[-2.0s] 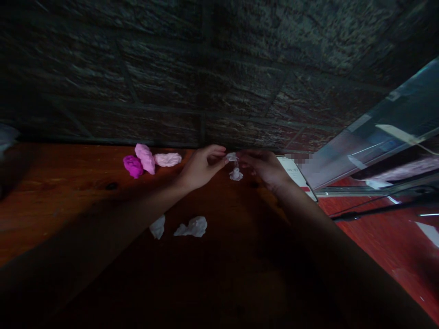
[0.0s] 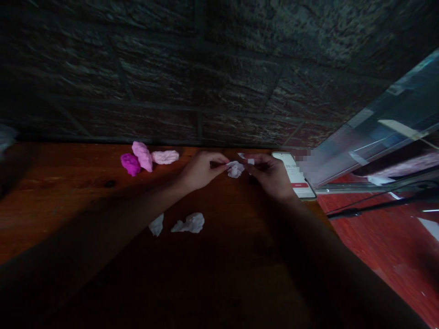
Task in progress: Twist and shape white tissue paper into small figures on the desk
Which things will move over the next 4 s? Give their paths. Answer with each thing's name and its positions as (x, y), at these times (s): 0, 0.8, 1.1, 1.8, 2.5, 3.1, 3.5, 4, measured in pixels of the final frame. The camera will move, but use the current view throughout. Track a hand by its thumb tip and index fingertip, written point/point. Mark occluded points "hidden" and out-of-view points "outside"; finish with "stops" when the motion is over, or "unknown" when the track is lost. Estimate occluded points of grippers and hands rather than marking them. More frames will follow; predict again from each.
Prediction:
white tissue strip: (247, 160) (246, 159) (247, 160) (245, 159) (246, 159) (249, 158) (238, 154) (236, 155)
left hand: (229, 165)/(232, 167) (225, 170)/(231, 164) (227, 168)/(232, 168) (223, 167)/(227, 169) (225, 167)/(228, 169) (228, 170)/(227, 168) (229, 153)/(233, 148) (233, 158)/(234, 159)
right hand: (243, 165)/(242, 158) (243, 165)/(241, 158) (245, 169)/(242, 159) (242, 166)/(241, 159) (243, 166)/(241, 159) (251, 163)/(247, 159) (244, 159)/(243, 148) (240, 158)/(241, 150)

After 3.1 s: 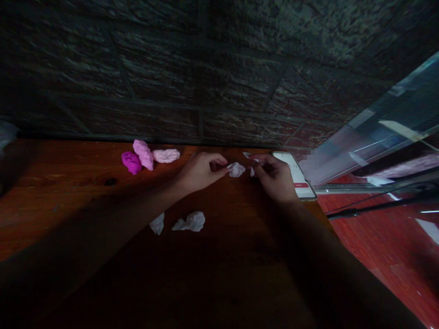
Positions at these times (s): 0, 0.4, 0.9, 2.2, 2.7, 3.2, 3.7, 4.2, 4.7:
white tissue strip: (250, 158) (239, 154) (238, 155) stops
left hand: (229, 170)/(228, 168) (231, 153)/(234, 148) (234, 158)/(235, 159) (231, 159)/(232, 160) (234, 166)/(234, 162) stops
right hand: (252, 163)/(248, 159) (245, 159)/(244, 148) (241, 158)/(242, 150) (245, 164)/(240, 161) (245, 165)/(240, 162) (247, 163)/(241, 161) (242, 169)/(239, 162) stops

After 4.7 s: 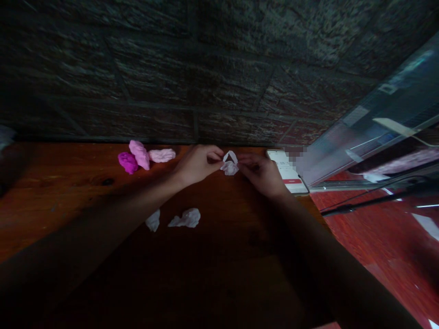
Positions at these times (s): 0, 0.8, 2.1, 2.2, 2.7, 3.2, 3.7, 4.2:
left hand: (225, 164)/(226, 160) (222, 169)/(225, 166) (225, 163)/(224, 167) (225, 163)/(224, 166) (225, 163)/(224, 167) (222, 168)/(223, 168) (224, 170)/(224, 170) (202, 159)/(201, 163)
right hand: (239, 165)/(234, 158) (240, 170)/(235, 165) (234, 164)/(231, 164) (235, 164)/(231, 164) (236, 165)/(230, 164) (240, 168)/(234, 166) (240, 168)/(233, 165) (247, 166)/(242, 163)

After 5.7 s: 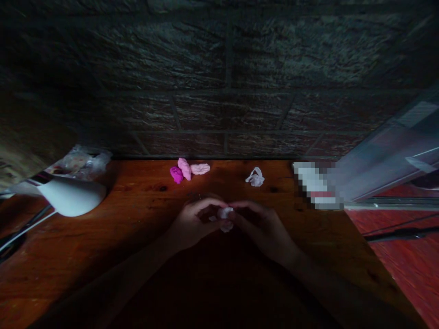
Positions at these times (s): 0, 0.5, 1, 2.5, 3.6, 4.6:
left hand: (229, 221)/(226, 207) (227, 220)/(227, 220) (229, 221)/(225, 226) (227, 221)/(233, 213) (227, 214)/(228, 221) (230, 223)/(220, 228)
right hand: (230, 217)/(226, 209) (229, 221)/(223, 213) (229, 221)/(226, 209) (225, 227)/(222, 218) (228, 219)/(227, 204) (224, 229)/(219, 222)

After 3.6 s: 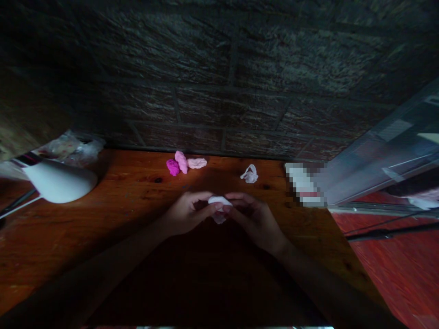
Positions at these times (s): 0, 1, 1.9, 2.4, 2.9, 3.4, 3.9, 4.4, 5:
white tissue piece: (219, 201) (218, 212) (220, 215) (222, 215) (220, 210) (220, 209) (222, 203) (220, 207) (226, 203)
left hand: (222, 205)/(223, 212) (225, 213)/(214, 219) (223, 219)/(210, 224) (222, 210)/(205, 224) (226, 222)/(217, 227) (225, 217)/(217, 229) (222, 205)/(226, 207) (220, 204)/(224, 208) (223, 211)/(223, 200)
right hand: (223, 209)/(223, 196) (218, 219)/(214, 213) (217, 224)/(210, 227) (220, 219)/(213, 215) (223, 215)/(218, 209) (224, 214)/(222, 201) (225, 210)/(224, 198) (230, 205)/(226, 202) (225, 211)/(223, 201)

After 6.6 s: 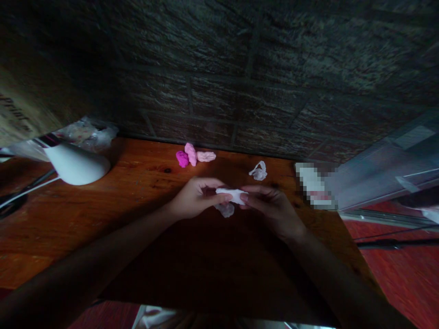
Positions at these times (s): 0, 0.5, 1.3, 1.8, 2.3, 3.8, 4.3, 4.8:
white tissue piece: (232, 195) (229, 197) (243, 188) (238, 194) (235, 195) (237, 199) (235, 198) (234, 197)
left hand: (233, 199)/(231, 197) (234, 204)/(237, 198) (224, 198)/(221, 201) (233, 201)/(234, 197) (234, 197)/(235, 199) (237, 200)/(236, 206) (236, 196)/(234, 203) (239, 204)/(232, 214)
right hand: (241, 196)/(240, 188) (231, 205)/(229, 200) (244, 195)/(243, 185) (236, 199)/(237, 192) (233, 202)/(231, 200) (239, 195)/(232, 196) (239, 196)/(233, 198) (233, 205)/(230, 204)

